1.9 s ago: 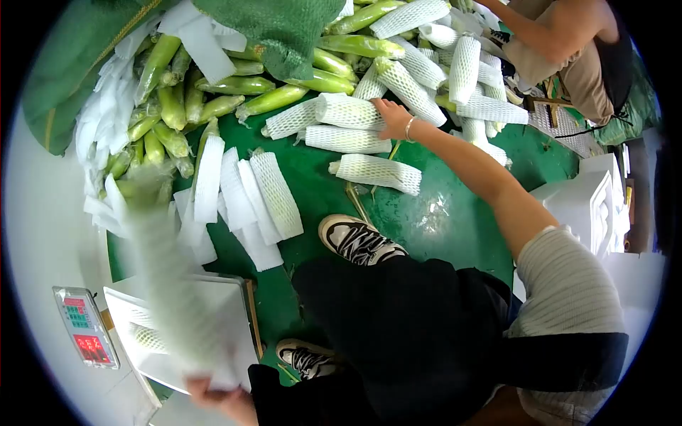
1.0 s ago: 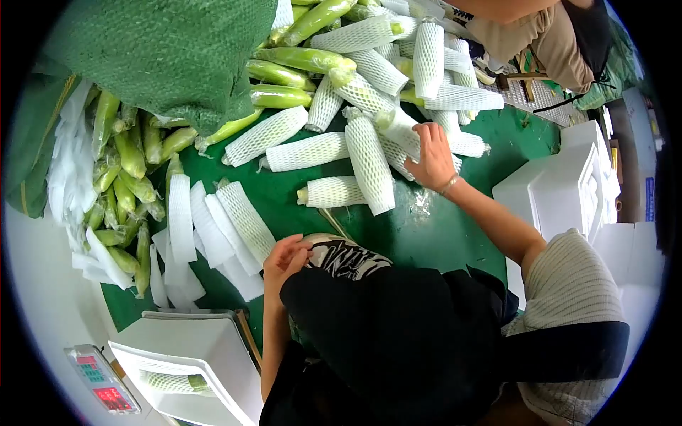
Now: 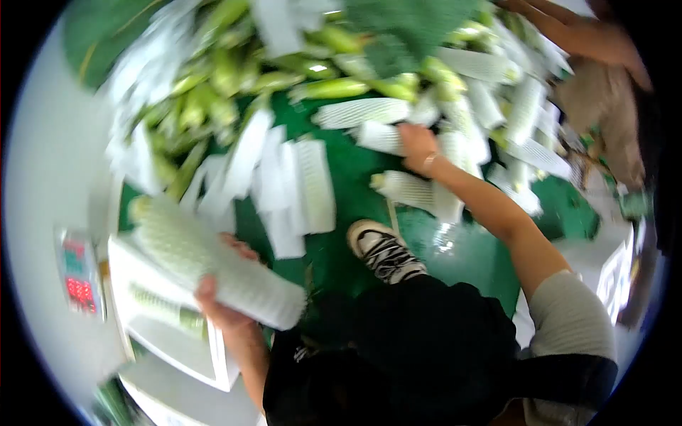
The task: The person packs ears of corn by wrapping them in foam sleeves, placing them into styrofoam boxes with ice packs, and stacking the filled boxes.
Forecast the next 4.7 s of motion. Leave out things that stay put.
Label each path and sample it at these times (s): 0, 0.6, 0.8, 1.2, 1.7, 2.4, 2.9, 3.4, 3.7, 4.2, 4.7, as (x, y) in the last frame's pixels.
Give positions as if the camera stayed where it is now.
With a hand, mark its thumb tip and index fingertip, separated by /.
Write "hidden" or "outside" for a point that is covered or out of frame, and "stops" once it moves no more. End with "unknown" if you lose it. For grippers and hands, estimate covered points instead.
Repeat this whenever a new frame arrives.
ice pack: hidden hidden hidden hidden hidden hidden hidden hidden hidden (179, 423) outside
corn in foam sleeve: (218, 261) (169, 313) (162, 329) (158, 334) stops
corn in foam sleeve: (384, 138) (285, 220) (219, 288) (187, 402) (194, 391) (113, 299) (212, 324) (227, 300) (226, 291) stops
corn in foam sleeve: (165, 309) (165, 309) (165, 309) (165, 309) (150, 305) (150, 339) (150, 310) (156, 307) stops
left hand: (205, 281)/(218, 232) (158, 312)/(139, 328) (160, 332)/(131, 339) (186, 419)/(184, 390) (194, 408)/(190, 389) (161, 360)/(143, 350) (175, 337)/(150, 324) outside outside (183, 414)/(188, 414) outside
right hand: (406, 159)/(404, 130) (310, 248)/(291, 210) (230, 315)/(222, 279) (193, 379)/(154, 369) (182, 318)/(156, 311) (142, 335)/(108, 297) (204, 335)/(208, 317) (221, 307)/(208, 298) (187, 349)/(183, 344) (205, 290)/(204, 286) (251, 346)/(252, 334)

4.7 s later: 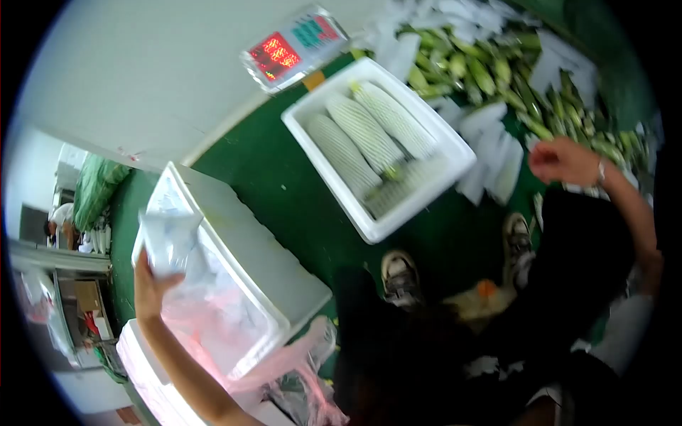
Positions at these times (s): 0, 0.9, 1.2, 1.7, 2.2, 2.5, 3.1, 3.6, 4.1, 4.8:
white styrofoam box: (377, 149) (377, 149) (375, 153) (452, 190) hidden hidden hidden hidden hidden hidden
ice pack: (170, 241) (401, 178) (392, 175) (447, 226) hidden hidden hidden hidden hidden hidden
corn in foam sleeve: (341, 154) (341, 154) (341, 154) (445, 162) hidden hidden hidden hidden hidden hidden
corn in foam sleeve: (364, 134) (364, 134) (364, 134) (459, 161) hidden hidden hidden hidden hidden hidden
left hand: (180, 278)/(160, 240) (401, 148)/(395, 122) (308, 233)/(308, 234) (430, 251)/(445, 245) (637, 313)/(639, 296) (619, 238)/(617, 227) (581, 220)/(576, 216) unknown
right hand: (538, 175)/(538, 172) (500, 162)/(493, 135) (427, 135)/(426, 132) (507, 225)/(503, 223) unknown

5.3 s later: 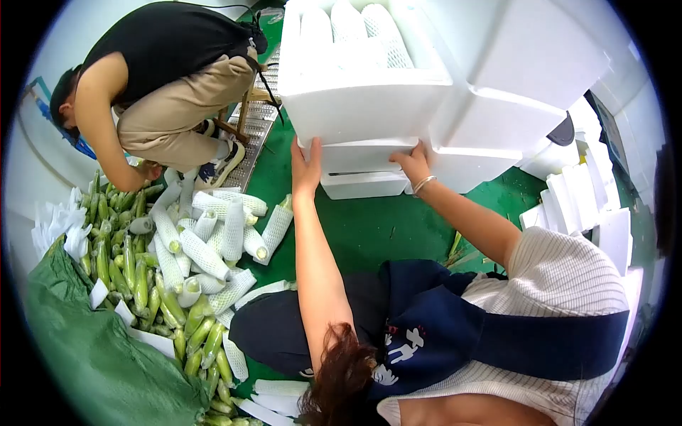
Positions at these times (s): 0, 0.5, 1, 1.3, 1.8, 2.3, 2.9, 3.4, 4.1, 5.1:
white styrofoam box: (364, 75) (369, 93) (364, 92) (350, 80) stops
white styrofoam box: hidden hidden hidden hidden hidden hidden (627, 265) (622, 261) hidden outside
white styrofoam box: (362, 157) (371, 179) (368, 165) (360, 143) stops
corn in foam sleeve: (315, 32) (327, 40) hidden hidden hidden hidden hidden hidden hidden hidden
corn in foam sleeve: (348, 28) (363, 34) hidden hidden hidden hidden hidden hidden hidden hidden
left hand: (318, 138)/(301, 133) (322, 157)/(306, 148) (326, 148)/(308, 139) (325, 147)/(308, 137) (261, 356)/(219, 340) outside (623, 286)/(633, 274) (614, 278)/(622, 264) outside (270, 337)/(274, 336)
right hand: (393, 158)/(409, 140) (408, 172)/(415, 158) (411, 158)/(416, 177) (409, 162)/(415, 161) (375, 98)/(384, 61) (182, 337)/(151, 319) outside outside (244, 379)/(241, 381) (269, 298)/(261, 278)

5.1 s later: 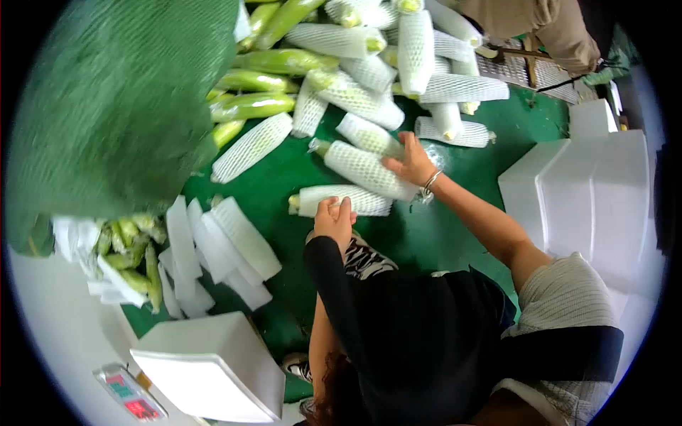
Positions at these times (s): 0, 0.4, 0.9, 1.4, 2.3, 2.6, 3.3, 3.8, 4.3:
corn in foam sleeve: (362, 170) (331, 175) (279, 152) (291, 152) (272, 180) (248, 199) (209, 395) (202, 392) hidden
corn in foam sleeve: hidden outside outside outside (279, 142) (265, 180) hidden hidden hidden
corn in foam sleeve: hidden hidden hidden hidden (327, 76) (294, 163) (193, 377) (198, 378) hidden
corn in foam sleeve: hidden hidden hidden hidden hidden hidden hidden (343, 58) (337, 44)
left hand: (342, 199)/(333, 198) (325, 167)/(294, 176) (263, 144)/(278, 134) (308, 159)/(287, 145) (266, 175)/(271, 162) (256, 205)/(259, 191) (194, 392)/(198, 377) (216, 268)/(213, 259) (220, 142)/(226, 146)
right hand: (383, 164)/(398, 139) (340, 164)/(347, 133) (346, 182)/(348, 152) outside (323, 98)/(325, 58) (276, 178)/(269, 145) (204, 396)/(200, 375) (341, 123)/(339, 93) (346, 65)/(356, 38)

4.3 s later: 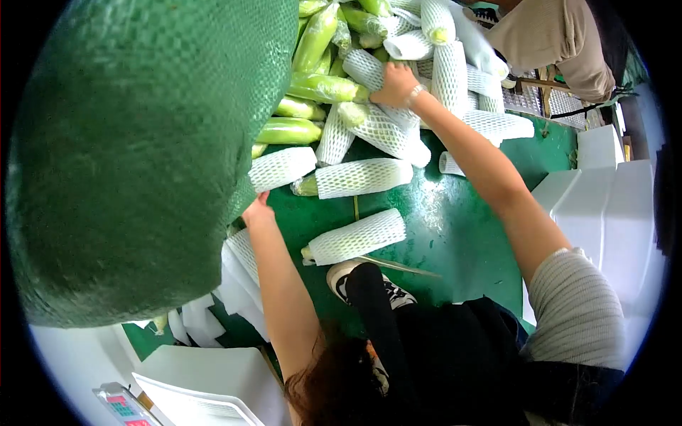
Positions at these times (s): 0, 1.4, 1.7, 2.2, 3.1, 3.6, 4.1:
corn in foam sleeve: (355, 237) outside (215, 410) (217, 413) (221, 419) (221, 419) hidden
corn in foam sleeve: (371, 72) outside (198, 403) (204, 416) outside hidden hidden
corn in foam sleeve: hidden hidden hidden hidden (322, 180) outside (337, 238)
left hand: (239, 169)/(244, 173) outside (191, 420)/(190, 421) (178, 399)/(172, 396) outside outside (221, 407)/(198, 403)
right hand: (376, 95)/(388, 67) outside (182, 418)/(174, 404) (227, 421)/(207, 419) (365, 192)/(327, 136) outside (356, 257)/(370, 212)

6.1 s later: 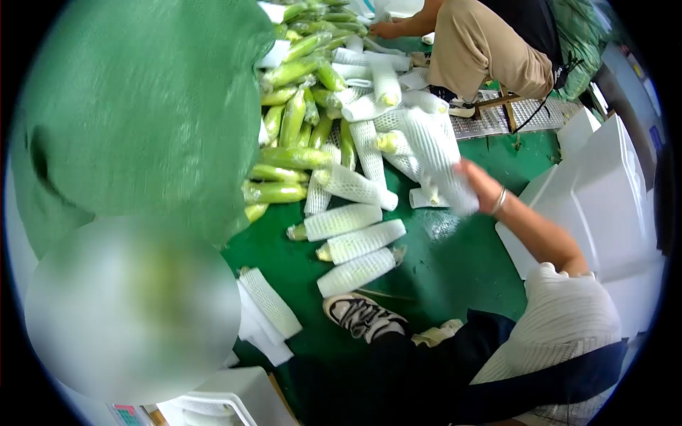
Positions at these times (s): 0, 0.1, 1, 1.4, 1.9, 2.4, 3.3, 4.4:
white styrofoam box: (224, 400) (224, 400) (213, 413) outside (219, 410) stops
ice pack: hidden hidden hidden hidden hidden hidden outside (233, 419)
corn in foam sleeve: hidden (421, 224) (251, 424) outside outside (250, 421) (250, 421) hidden

